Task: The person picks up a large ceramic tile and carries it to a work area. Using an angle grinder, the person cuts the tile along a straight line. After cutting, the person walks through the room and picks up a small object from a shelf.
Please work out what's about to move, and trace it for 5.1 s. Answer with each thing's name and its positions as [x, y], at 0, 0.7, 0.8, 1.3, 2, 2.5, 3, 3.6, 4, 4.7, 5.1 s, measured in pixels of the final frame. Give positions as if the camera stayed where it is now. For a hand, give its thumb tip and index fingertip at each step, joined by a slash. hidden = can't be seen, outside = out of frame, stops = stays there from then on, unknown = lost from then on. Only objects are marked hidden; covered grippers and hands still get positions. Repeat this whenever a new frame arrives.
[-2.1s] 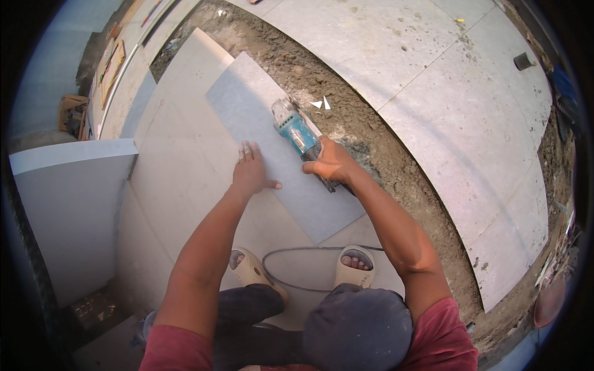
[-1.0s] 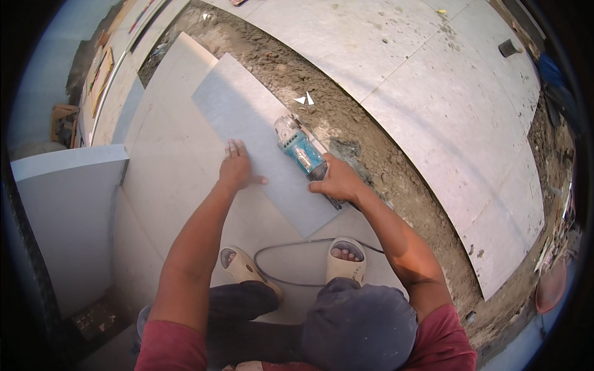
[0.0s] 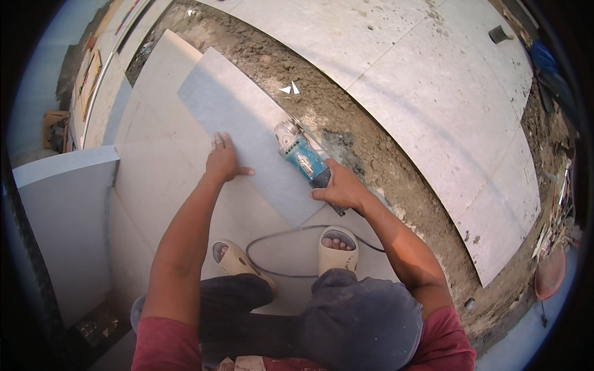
teal angle grinder with yellow disc: [303, 155] [311, 164] [313, 166] [318, 171] [326, 182] [330, 187] [334, 190] [339, 195] [341, 197] stops
right hand: [316, 195]/[326, 168] [325, 204]/[335, 176] [326, 206]/[337, 178] [332, 212]/[341, 185] [341, 222]/[350, 196] [345, 227]/[353, 201] [348, 231]/[356, 203] [353, 237]/[362, 205] [355, 240]/[364, 208] stops

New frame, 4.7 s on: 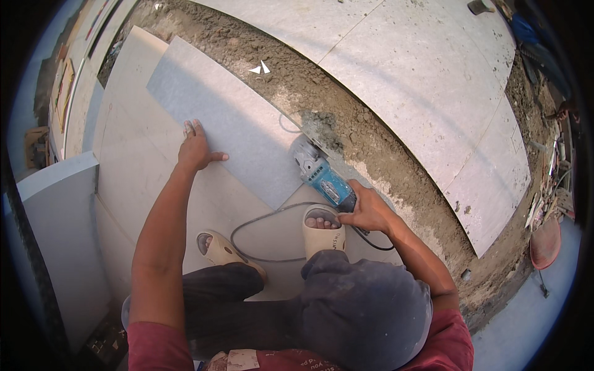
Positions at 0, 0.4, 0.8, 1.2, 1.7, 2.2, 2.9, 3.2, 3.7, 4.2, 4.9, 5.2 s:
teal angle grinder with yellow disc: [323, 176] [323, 176] [326, 178] [327, 179] [305, 156] [273, 127] [236, 99] [228, 92] [211, 79] [197, 66] [185, 57] [184, 55]
right hand: [342, 220]/[349, 187] [342, 219]/[348, 186] [343, 219]/[349, 186] [344, 219]/[349, 186] [323, 195]/[329, 167] [290, 165]/[300, 134] [252, 135]/[265, 113] [241, 126]/[256, 104] [223, 109]/[239, 89] [206, 95]/[221, 78] [193, 82]/[209, 68] [192, 79]/[206, 68]

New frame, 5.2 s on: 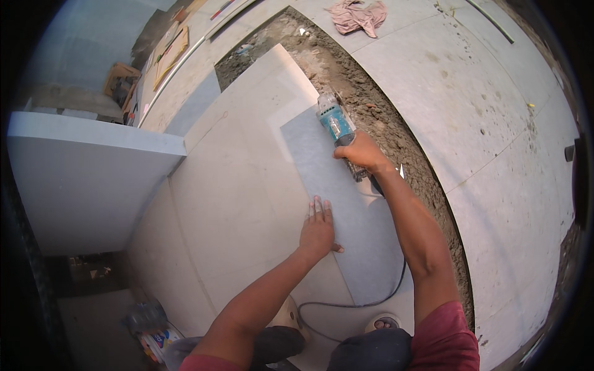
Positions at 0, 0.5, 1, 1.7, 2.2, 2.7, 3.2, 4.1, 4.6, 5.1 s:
teal angle grinder with yellow disc: [336, 122] [340, 127] [352, 153] [370, 194] [380, 219] [389, 241] [375, 205] [337, 127] [333, 123] [352, 159]
left hand: [339, 250]/[323, 201] [340, 249]/[324, 200] [339, 247]/[322, 198] [336, 245]/[320, 195] stops
right hand: [338, 155]/[350, 145] [343, 163]/[356, 150] [353, 191]/[370, 173] [371, 236]/[386, 213] [378, 259]/[395, 235] [385, 281]/[401, 261] [374, 247]/[391, 221] [337, 166]/[351, 154] [334, 158]/[348, 148] [353, 200]/[368, 181]

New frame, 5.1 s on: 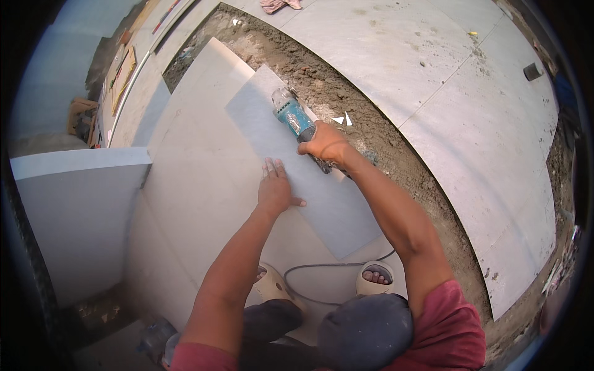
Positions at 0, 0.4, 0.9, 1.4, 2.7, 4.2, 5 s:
teal angle grinder with yellow disc: [293, 116] [319, 144] [340, 171] [357, 194] [385, 236] [419, 191] [475, 189]
right hand: [302, 152]/[316, 134] [328, 184]/[342, 163] [347, 212]/[361, 186] [365, 234]/[378, 206] [390, 273]/[401, 245] [404, 228]/[415, 208] [456, 210]/[478, 207]

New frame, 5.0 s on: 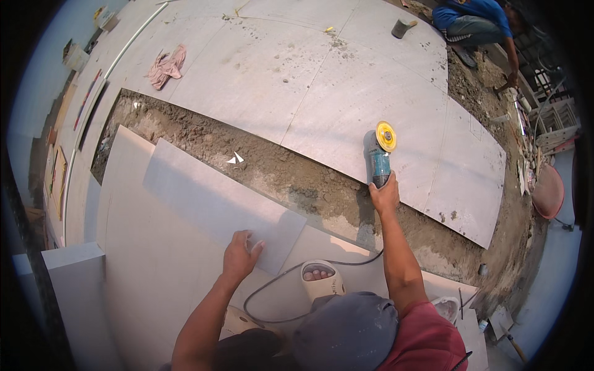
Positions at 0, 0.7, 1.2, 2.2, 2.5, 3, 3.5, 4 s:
teal angle grinder with yellow disc: [381, 158] [392, 158] [396, 158] [394, 159] [394, 164] [394, 164] [394, 164] hidden
left hand: [262, 244]/[251, 235] [266, 207]/[256, 190] [261, 199]/[246, 182] [254, 198]/[238, 182] [259, 232]/[250, 208] [154, 346]/[150, 337] outside outside
right hand: [372, 185]/[393, 171] [383, 183]/[404, 174] [387, 184]/[408, 177] [388, 186]/[408, 179] [354, 207]/[362, 191] [337, 299]/[325, 245] [373, 326]/[389, 314] outside

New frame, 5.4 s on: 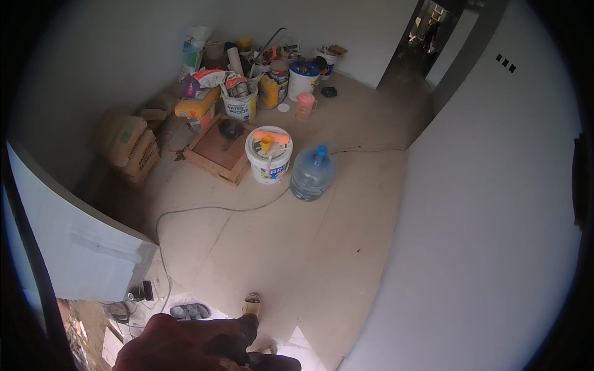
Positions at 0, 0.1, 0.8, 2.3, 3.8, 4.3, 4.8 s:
left hand: [245, 339]/[236, 333] [246, 332]/[236, 328] [303, 243]/[296, 246] [343, 140]/[336, 147] [340, 76]/[338, 84] [319, 75]/[318, 79] [323, 86]/[320, 91]
right hand: [320, 329]/[320, 328] [324, 327]/[324, 326] [410, 239]/[407, 240] [412, 120]/[411, 124] [371, 71]/[371, 74] [366, 65]/[366, 68] [370, 83]/[371, 86]

